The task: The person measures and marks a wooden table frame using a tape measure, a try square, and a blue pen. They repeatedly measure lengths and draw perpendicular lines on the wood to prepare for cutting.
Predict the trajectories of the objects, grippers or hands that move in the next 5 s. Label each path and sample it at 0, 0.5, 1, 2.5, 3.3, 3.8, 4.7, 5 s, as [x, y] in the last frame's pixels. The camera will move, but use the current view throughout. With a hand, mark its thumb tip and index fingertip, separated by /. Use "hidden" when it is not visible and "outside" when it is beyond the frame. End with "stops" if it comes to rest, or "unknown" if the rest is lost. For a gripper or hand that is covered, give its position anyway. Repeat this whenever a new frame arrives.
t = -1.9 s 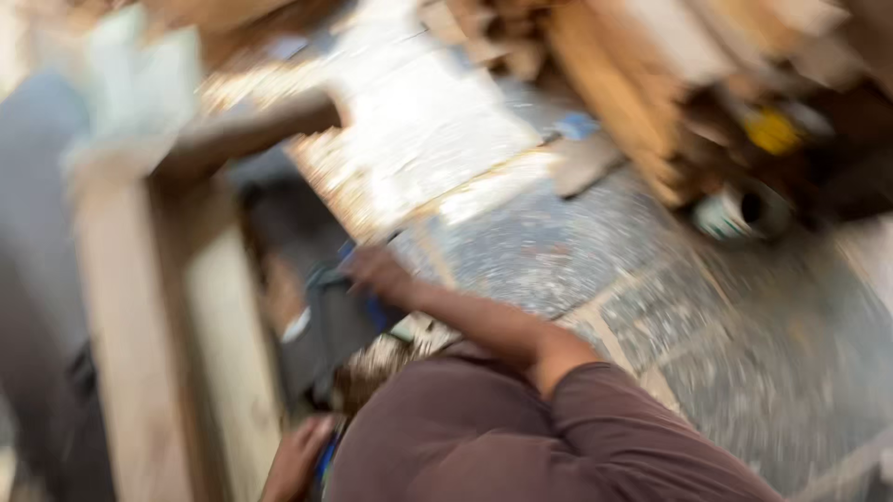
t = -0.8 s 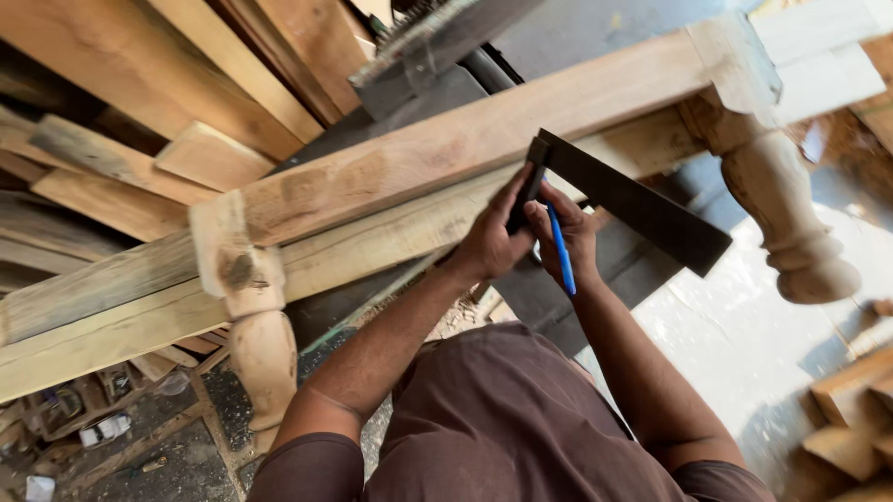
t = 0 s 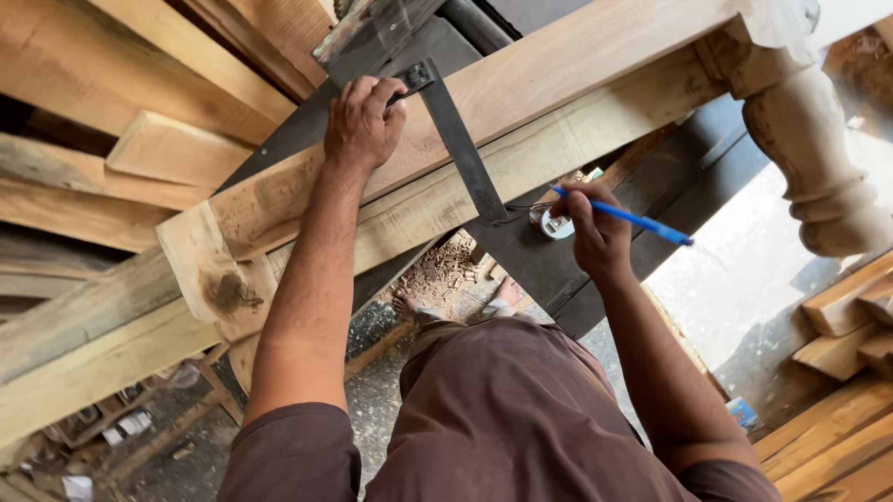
black metal try square: [449, 125] [445, 119] [440, 116] [444, 118] [447, 118] [451, 125] [473, 231] [512, 274]
blue pen: [622, 215] [492, 62] [501, 93] [504, 77] [498, 75] [615, 263] [588, 285] [566, 277]
small blue pen cap: [673, 236] [509, 36] [516, 74] [529, 63] [520, 65] [622, 299] [593, 334] [574, 320]
left hand: [394, 105]/[397, 90] [393, 102]/[399, 93] [393, 102]/[400, 90] [396, 99]/[404, 86] [397, 98]/[404, 85] [396, 96]/[403, 84] [417, 231]/[400, 217] [473, 273]/[459, 262]
right hand: [574, 198]/[564, 187] [463, 98]/[470, 96] [470, 119]/[473, 117] [468, 96]/[468, 91] [463, 91]/[466, 89] [600, 235]/[595, 226] [551, 276]/[565, 232] [541, 275]/[542, 233]

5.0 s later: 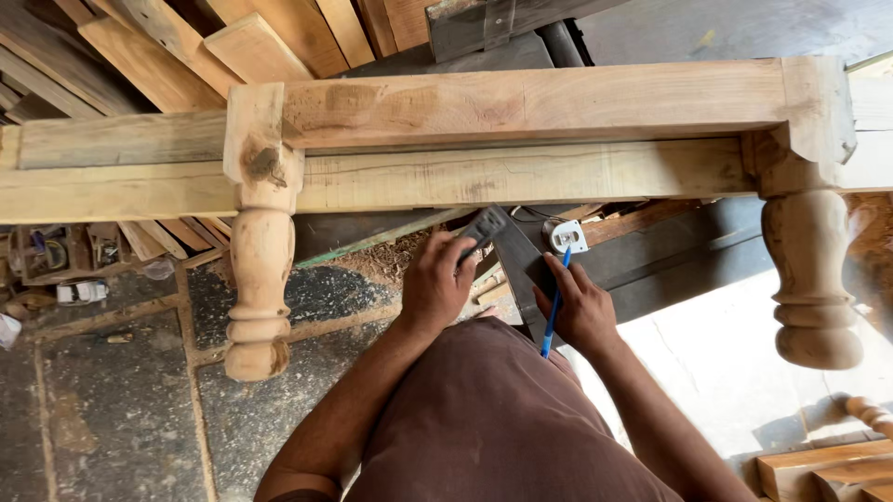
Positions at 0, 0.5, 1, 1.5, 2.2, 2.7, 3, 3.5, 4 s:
black metal try square: [516, 251] [582, 321] [622, 287] [566, 246] [586, 246] stops
blue pen: [555, 301] [630, 365] [660, 327] [613, 265] [542, 300] [510, 299] [629, 269] [759, 131] [713, 110]
white tape measure: [567, 237] [567, 237] [564, 239] [459, 314] [476, 290] [446, 282] [346, 232] [267, 121] [308, 110]
small blue pen cap: [547, 343] [624, 403] [658, 365] [625, 296] [558, 333] [529, 335] [647, 317] [759, 145] [688, 136]
left hand: [476, 258]/[468, 243] [540, 307]/[539, 293] [558, 261]/[572, 234] [449, 301]/[452, 303] [493, 299]/[490, 288] [466, 290]/[465, 272] [363, 236]/[364, 226] [287, 122]/[284, 119] [326, 118]/[324, 112]
right hand: [534, 290]/[550, 253] [608, 356]/[618, 322] [643, 321]/[646, 290] [598, 262]/[589, 235] [511, 295]/[510, 286] [478, 296]/[483, 290] [587, 251]/[596, 247] [734, 83]/[747, 77] [719, 80]/[715, 73]

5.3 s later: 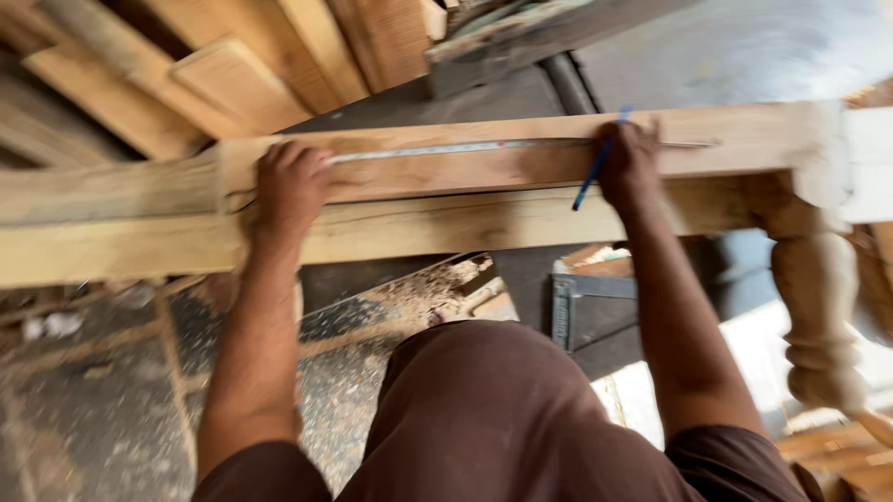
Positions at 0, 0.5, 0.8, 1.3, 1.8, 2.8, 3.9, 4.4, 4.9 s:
blue pen: [600, 159] [606, 150] [602, 158] [599, 147] [602, 154] [757, 146] [759, 160] [406, 146] [420, 149]
white tape measure: [310, 165] [297, 159] [296, 164] [291, 168] [289, 169] [269, 172] [280, 170] [304, 160] [317, 157]
left hand: [330, 160]/[327, 156] [318, 154]/[314, 155] [310, 159]/[309, 159] [306, 167]/[303, 161] [302, 171]/[299, 163] [275, 179]/[275, 175] [290, 168]/[298, 161] [321, 154]/[318, 154] [331, 152]/[330, 150]
right hand: [601, 138]/[601, 137] [609, 136]/[609, 134] [603, 139]/[602, 135] [595, 141]/[594, 135] [598, 144]/[597, 142] [720, 150]/[718, 145] [729, 140]/[726, 143] [382, 157]/[381, 151] [395, 157]/[397, 152]

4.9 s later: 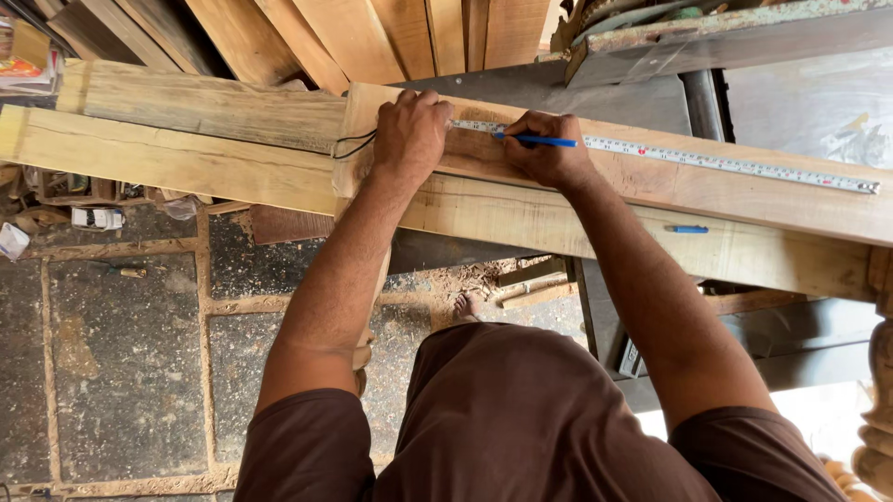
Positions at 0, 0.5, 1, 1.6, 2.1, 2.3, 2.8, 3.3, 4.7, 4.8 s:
blue pen: [537, 139] [539, 138] [535, 198] [769, 194] [735, 199] [720, 192] [718, 198] [753, 204] [855, 217] [852, 217]
white tape measure: [427, 121] [428, 121] [429, 123] [431, 126] [430, 138] [435, 140] [437, 141] [418, 140] [391, 137] [388, 138]
left hand: [444, 119]/[441, 117] [445, 119]/[442, 118] [438, 123]/[434, 119] [426, 124]/[421, 121] [415, 138]/[411, 134] [420, 137]/[415, 135] [419, 140]/[417, 138] [417, 143]/[413, 140] [381, 146]/[383, 145] [380, 144]/[378, 146]
right hand: [508, 142]/[511, 136] [508, 140]/[511, 138] [528, 179]/[527, 177] [765, 182]/[766, 165] [730, 178]/[725, 169] [715, 180]/[709, 169] [713, 181]/[708, 174] [752, 179]/[755, 164] [805, 211]/[801, 206] [804, 211]/[800, 205]

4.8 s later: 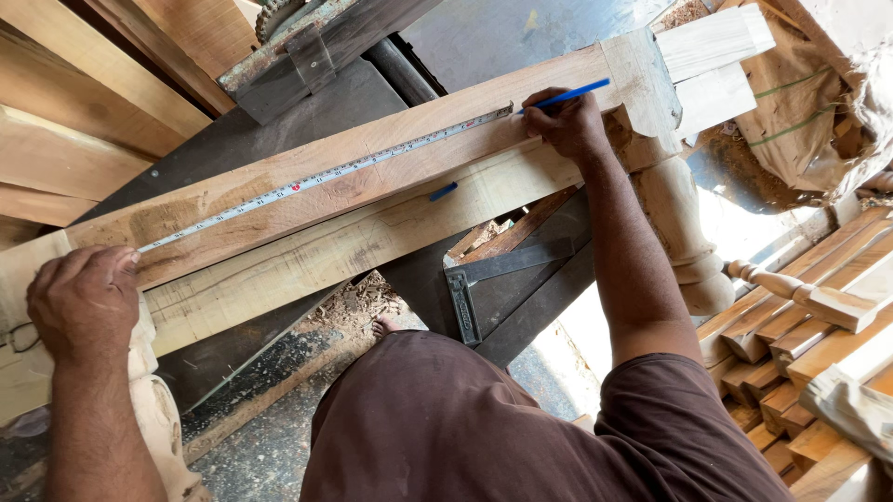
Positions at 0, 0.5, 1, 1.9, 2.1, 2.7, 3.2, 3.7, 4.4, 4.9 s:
black metal try square: [498, 264] [498, 264] [498, 264] [498, 264] [498, 264] [490, 266] [500, 201] [503, 119] [518, 120] [519, 121]
blue pen: [564, 96] [503, 141] [276, 171] [319, 162] [426, 254] [522, 259] [549, 228] [582, 179] [569, 97] [567, 103]
white tape measure: [112, 265] [116, 256] [133, 242] [136, 244] [130, 262] [363, 239] [355, 235] stops
left hand: [123, 268]/[121, 271] [142, 249]/[142, 246] [163, 224]/[161, 220] [166, 229]/[160, 225] [177, 247]/[150, 229] [408, 258]/[395, 231] [454, 223]/[442, 191] [464, 82]/[461, 65] [476, 93]/[475, 80] [476, 90]/[475, 81]
right hand: [530, 110]/[526, 106] [462, 146]/[465, 145] [239, 184]/[239, 179] [287, 187]/[290, 187] [394, 250]/[390, 243] [519, 272]/[511, 248] [517, 234]/[542, 213] [572, 166]/[558, 143] [542, 104]/[544, 98] [544, 108]/[547, 103]

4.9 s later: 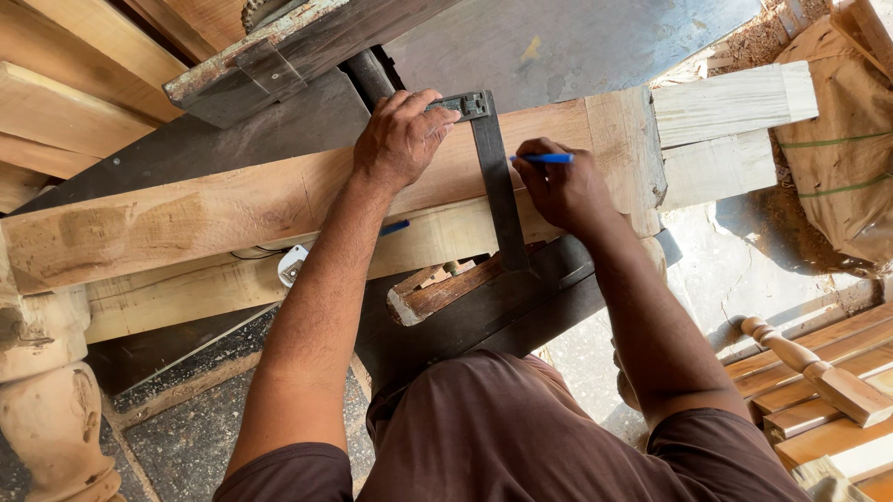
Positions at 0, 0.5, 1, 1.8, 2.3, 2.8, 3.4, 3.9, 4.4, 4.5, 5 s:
black metal try square: [494, 165] [495, 163] [470, 167] [456, 172] [455, 170] [447, 171] [212, 174] [218, 191] [208, 195] [216, 192] [233, 209]
blue pen: [543, 158] [580, 131] [554, 150] [520, 163] [512, 159] [501, 237] [395, 156] [401, 145] [291, 117] [222, 127] [140, 142]
left hand: [451, 125]/[453, 114] [451, 127]/[454, 116] [427, 129]/[428, 121] [419, 131]/[416, 123] [420, 126]/[418, 120] [421, 113]/[411, 102] [350, 18]/[330, 56] [322, 101]/[303, 95] [315, 112]/[282, 86] [322, 111]/[285, 79] [318, 109]/[292, 87]
right hand: [516, 159]/[523, 153] [543, 139]/[543, 139] [522, 153]/[522, 149] [489, 168]/[491, 160] [483, 164]/[485, 162] [468, 240]/[485, 212] [378, 146]/[369, 138] [389, 134]/[384, 124] [257, 122]/[262, 123] [207, 154]/[210, 148] [153, 175]/[171, 173]

